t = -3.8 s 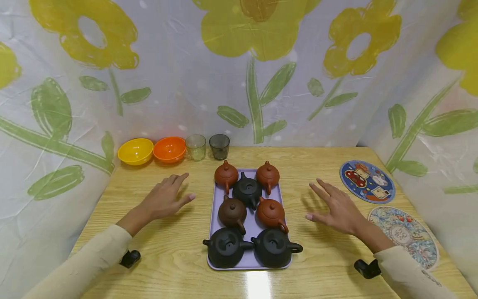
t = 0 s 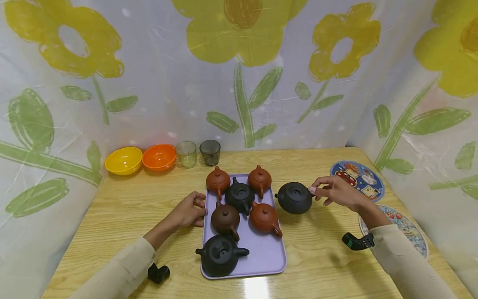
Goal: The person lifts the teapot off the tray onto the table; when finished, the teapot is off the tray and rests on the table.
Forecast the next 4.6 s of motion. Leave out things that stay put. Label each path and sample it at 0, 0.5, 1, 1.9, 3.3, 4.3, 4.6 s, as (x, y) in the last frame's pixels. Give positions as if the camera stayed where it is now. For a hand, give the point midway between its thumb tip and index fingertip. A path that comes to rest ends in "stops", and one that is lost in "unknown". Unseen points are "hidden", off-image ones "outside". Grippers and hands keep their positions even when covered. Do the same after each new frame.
black clay teapot: (295, 198) (290, 185) (289, 178) stops
right hand: (303, 191) (298, 180) (296, 174) (295, 168) (289, 198) (267, 229) (267, 229)

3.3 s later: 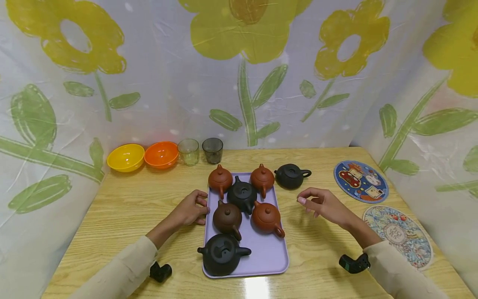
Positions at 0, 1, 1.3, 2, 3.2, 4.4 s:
red clay teapot: (266, 217) (266, 217) (266, 217) (267, 217) (277, 220) (293, 205)
right hand: (292, 198) (270, 229) (270, 229) (272, 226) (288, 222) (302, 204)

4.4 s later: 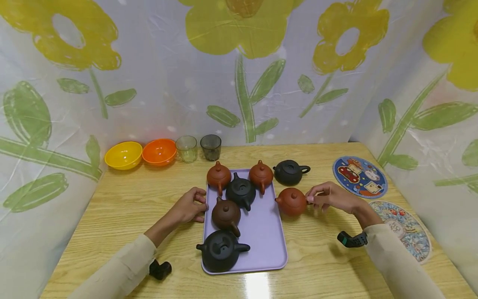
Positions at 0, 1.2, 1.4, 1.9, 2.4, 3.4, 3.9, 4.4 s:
right hand: (301, 200) (300, 192) (301, 192) (302, 188) (309, 180) (275, 212) (250, 236) (240, 245)

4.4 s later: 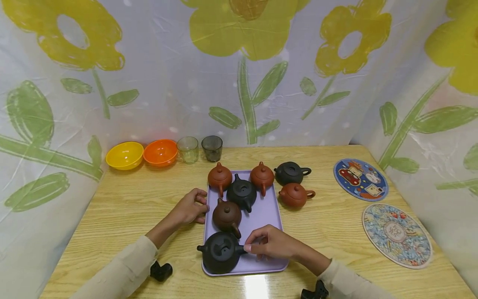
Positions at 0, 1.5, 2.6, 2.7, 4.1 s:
large black clay teapot: (221, 252) (224, 253) (254, 259) (259, 260) (302, 232)
right hand: (241, 247) (239, 249) (271, 251) (276, 250) (315, 226)

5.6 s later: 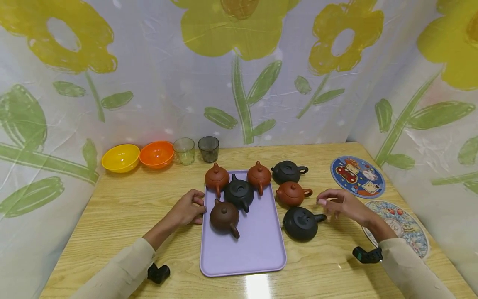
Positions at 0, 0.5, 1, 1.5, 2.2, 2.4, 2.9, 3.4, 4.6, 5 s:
dark brown clay teapot: (224, 216) (224, 216) (224, 216) (224, 216) (224, 216) (224, 217) (225, 222) (234, 236) (285, 261) (300, 262)
right hand: (311, 200) (291, 203) (260, 220) (239, 227) (227, 230) (229, 231) (232, 233) (247, 242) (302, 261) (316, 260)

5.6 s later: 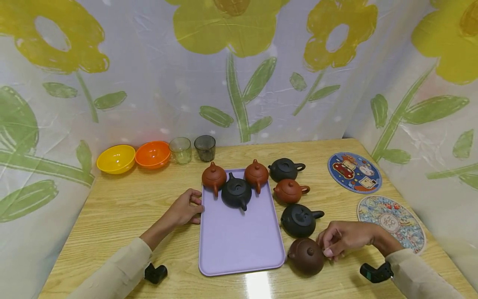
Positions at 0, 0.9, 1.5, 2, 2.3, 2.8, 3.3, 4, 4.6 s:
right hand: (321, 254) (319, 240) (305, 217) (268, 196) (252, 194) (242, 198) (240, 205) (244, 203) (247, 201)

